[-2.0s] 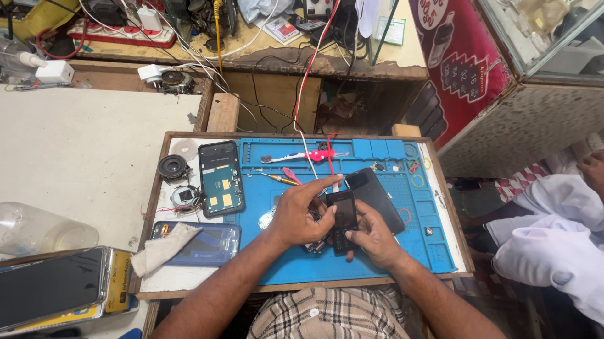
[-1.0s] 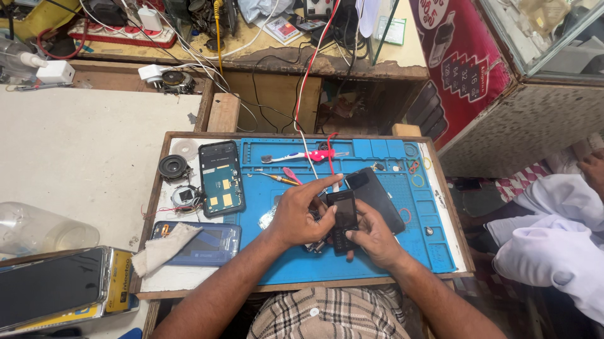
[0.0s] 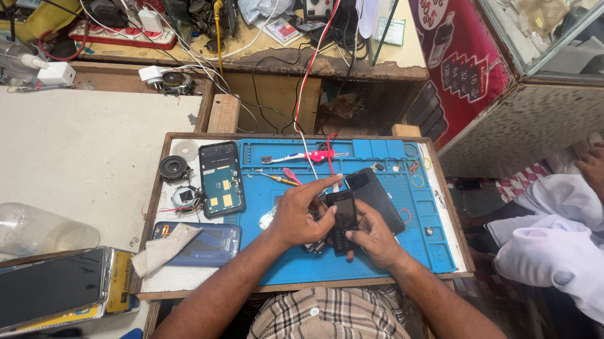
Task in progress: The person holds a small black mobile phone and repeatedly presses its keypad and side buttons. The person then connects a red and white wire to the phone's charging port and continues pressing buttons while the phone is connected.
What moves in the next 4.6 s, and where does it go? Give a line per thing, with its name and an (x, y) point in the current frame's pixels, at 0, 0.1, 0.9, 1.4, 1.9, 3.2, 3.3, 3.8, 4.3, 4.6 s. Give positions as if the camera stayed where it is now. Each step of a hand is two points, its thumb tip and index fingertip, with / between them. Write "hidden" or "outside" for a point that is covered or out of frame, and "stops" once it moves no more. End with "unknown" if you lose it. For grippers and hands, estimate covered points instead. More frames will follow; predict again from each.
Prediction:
right hand: (348, 234)/(337, 204) (348, 233)/(337, 204) (349, 235)/(338, 203) (348, 234)/(337, 205) (349, 234)/(337, 203) (349, 234)/(338, 202) (350, 236)/(340, 203) (360, 235)/(340, 205) stops

